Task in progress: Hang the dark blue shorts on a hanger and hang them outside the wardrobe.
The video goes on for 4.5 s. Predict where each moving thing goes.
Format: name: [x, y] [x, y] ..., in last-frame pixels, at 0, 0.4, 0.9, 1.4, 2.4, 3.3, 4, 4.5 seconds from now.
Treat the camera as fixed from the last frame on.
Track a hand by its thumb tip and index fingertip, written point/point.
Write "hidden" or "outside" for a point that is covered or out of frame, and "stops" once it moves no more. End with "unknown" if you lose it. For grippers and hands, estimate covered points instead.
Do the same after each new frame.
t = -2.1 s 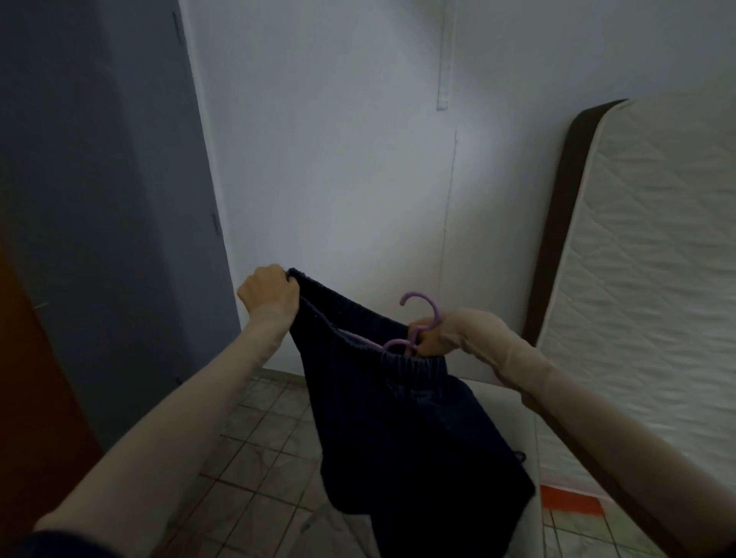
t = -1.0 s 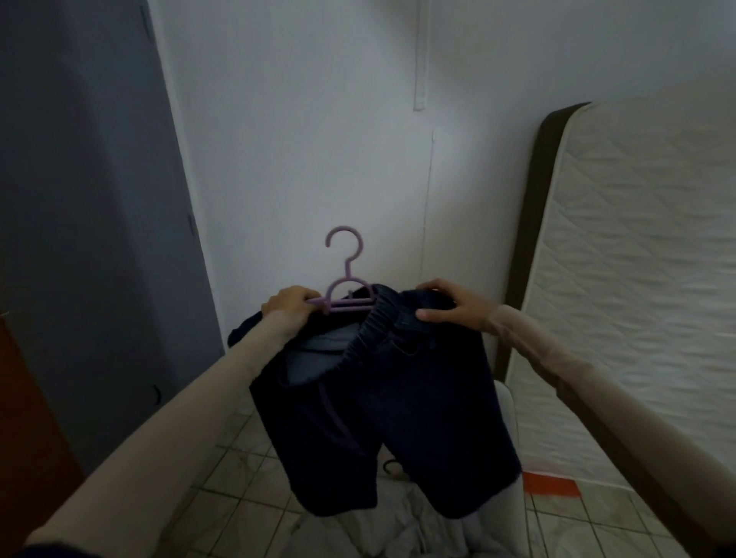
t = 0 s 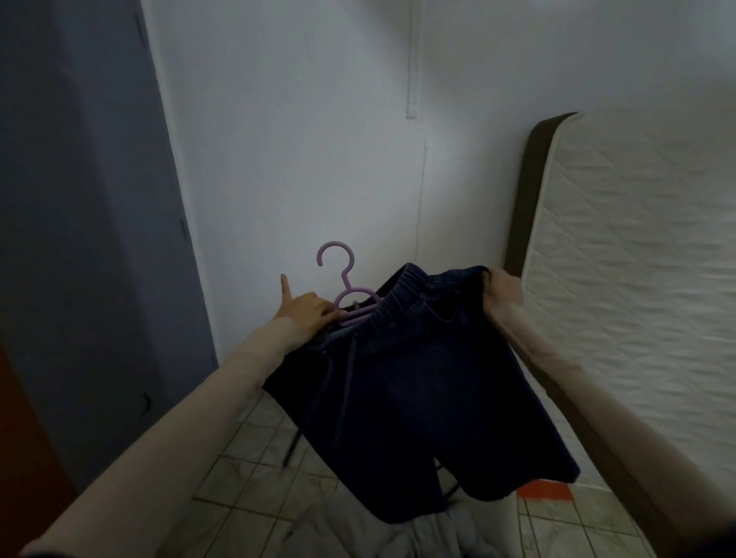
dark blue shorts: [408, 391] [396, 381] [373, 389] [378, 371] [364, 406] [386, 394] [390, 419] [283, 442]
light purple plastic hanger: [358, 308] [350, 309] [328, 292] [314, 291] [390, 312] [406, 307] [384, 320] [255, 346]
left hand: [344, 304]/[335, 318] [340, 309]/[324, 326] [317, 290]/[308, 315] [301, 295]/[297, 319] [372, 290]/[369, 302] [331, 264]/[331, 280] [359, 313]/[353, 319] [216, 351]/[211, 359]
right hand: [489, 271]/[484, 275] [484, 285]/[485, 303] [447, 303]/[464, 298] [461, 288]/[458, 294] [397, 320]/[408, 300] [410, 283]/[412, 308] [376, 292]/[384, 309] [288, 338]/[296, 339]

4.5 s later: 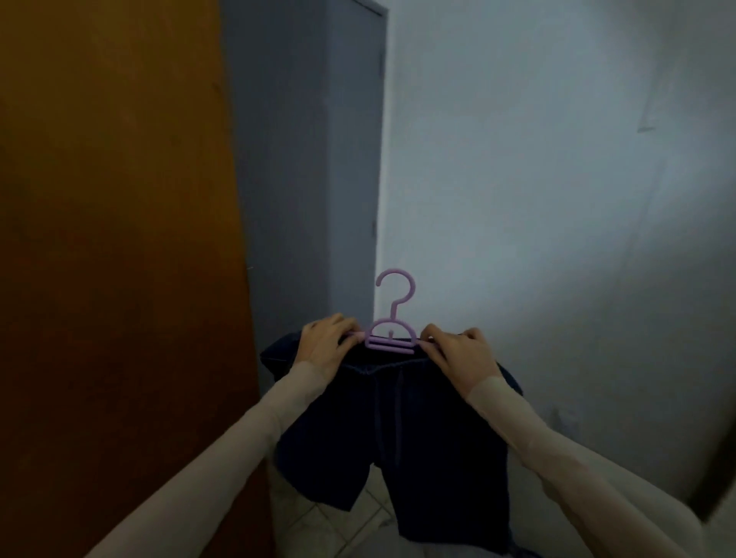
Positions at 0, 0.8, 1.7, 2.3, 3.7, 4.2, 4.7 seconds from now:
dark blue shorts: [391, 431] outside hidden hidden hidden hidden hidden
light purple plastic hanger: [391, 338] outside hidden hidden hidden hidden hidden
left hand: [361, 331]/[356, 337] outside unknown
right hand: [419, 340]/[429, 344] outside/[21, 354] unknown

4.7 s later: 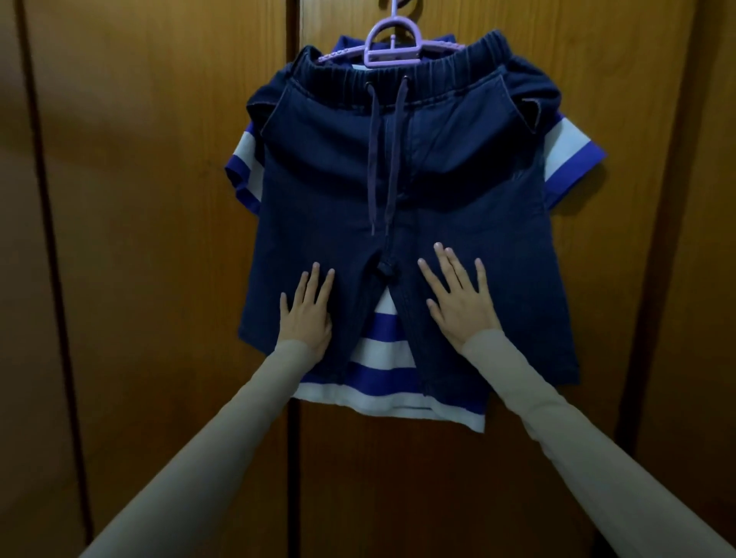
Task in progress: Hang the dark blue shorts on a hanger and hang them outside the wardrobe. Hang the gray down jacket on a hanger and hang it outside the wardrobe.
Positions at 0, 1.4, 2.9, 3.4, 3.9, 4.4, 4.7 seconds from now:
left hand: [324, 309]/[327, 265] outside unknown

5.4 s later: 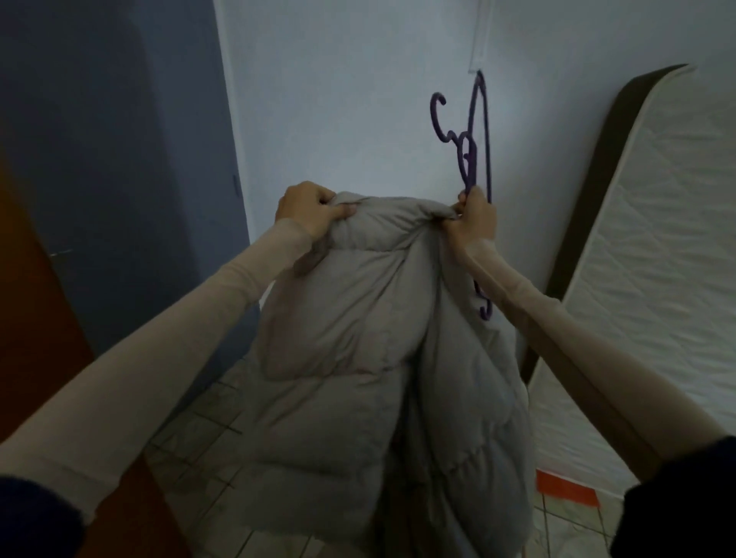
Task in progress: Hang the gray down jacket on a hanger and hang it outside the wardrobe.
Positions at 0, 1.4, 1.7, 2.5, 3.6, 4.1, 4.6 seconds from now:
gray down jacket: [385, 374] [337, 390] [294, 396] [410, 393] [433, 481] [426, 513] [424, 538]
dark purple plastic hanger: [474, 173] [417, 217] [397, 207] [507, 190] [461, 326] [480, 321] [472, 311]
left hand: [357, 207]/[344, 216] [340, 245]/[327, 272] [298, 212]/[290, 220] [343, 317]/[325, 288] [433, 374]/[435, 364] [363, 420]/[336, 390] [360, 413]/[340, 417]
right hand: [447, 216]/[455, 202] [427, 265]/[427, 250] [373, 225]/[380, 235] [475, 226]/[476, 216] [443, 350]/[462, 349] [465, 362]/[482, 347] [471, 319]/[474, 357]

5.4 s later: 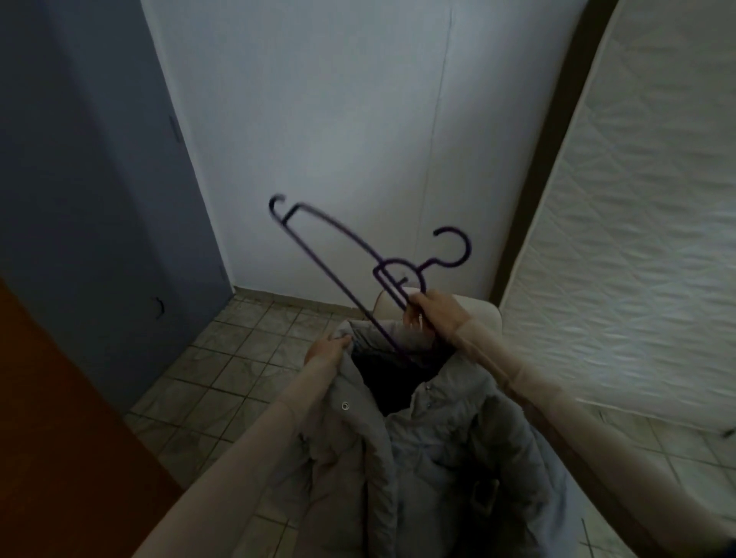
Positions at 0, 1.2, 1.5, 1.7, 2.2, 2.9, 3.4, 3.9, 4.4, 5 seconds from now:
gray down jacket: [420, 460] [417, 473] [418, 473] [418, 473] [420, 473] [425, 453] [411, 348] [445, 327] [443, 339] [433, 342]
dark purple plastic hanger: [391, 290] [425, 356] [426, 361] [430, 363] [418, 356] [426, 336] [455, 241] [461, 247] [457, 283] [462, 266]
left hand: [349, 337]/[339, 338] [323, 337]/[323, 356] [314, 343]/[319, 354] [313, 344]/[310, 357] [343, 335]/[343, 344] [379, 317]/[370, 321] [394, 251]/[383, 234] [420, 264]/[411, 255] [441, 287]/[425, 280] [410, 289]/[412, 280]
right hand: [410, 293]/[406, 326] [438, 341]/[435, 337] [448, 344]/[447, 336] [456, 349]/[455, 338] [418, 359]/[430, 347] [420, 304]/[432, 300] [454, 199]/[469, 197] [467, 213]/[471, 210] [462, 266]/[479, 261] [474, 248]/[483, 239]

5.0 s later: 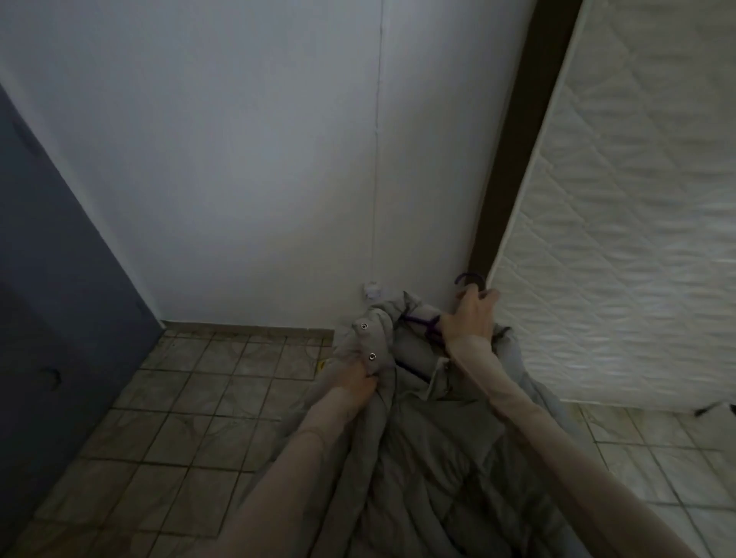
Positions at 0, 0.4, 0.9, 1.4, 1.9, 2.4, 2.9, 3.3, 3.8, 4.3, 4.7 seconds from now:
gray down jacket: [414, 460] [412, 470] [416, 475] [412, 478] [418, 472] [413, 472] [418, 462] [414, 461] [416, 463] [426, 466] [431, 461]
left hand: [371, 372]/[373, 352] [364, 381]/[367, 363] [367, 378]/[365, 360] [400, 411]/[376, 363] [387, 396]/[372, 356] [377, 407]/[369, 357] [403, 381]/[388, 369] [390, 385]/[385, 380] [400, 383]/[388, 380] [412, 372]/[404, 365] [413, 373]/[412, 369]
right hand: [454, 311]/[465, 294] [401, 379]/[407, 381] [390, 403]/[396, 424] [403, 398]/[399, 410] [405, 380]/[403, 391] [411, 364]/[401, 376] [407, 373]/[407, 384] [418, 365]/[405, 378] [429, 343]/[423, 360] [444, 373]/[450, 363] [446, 364]/[445, 364]

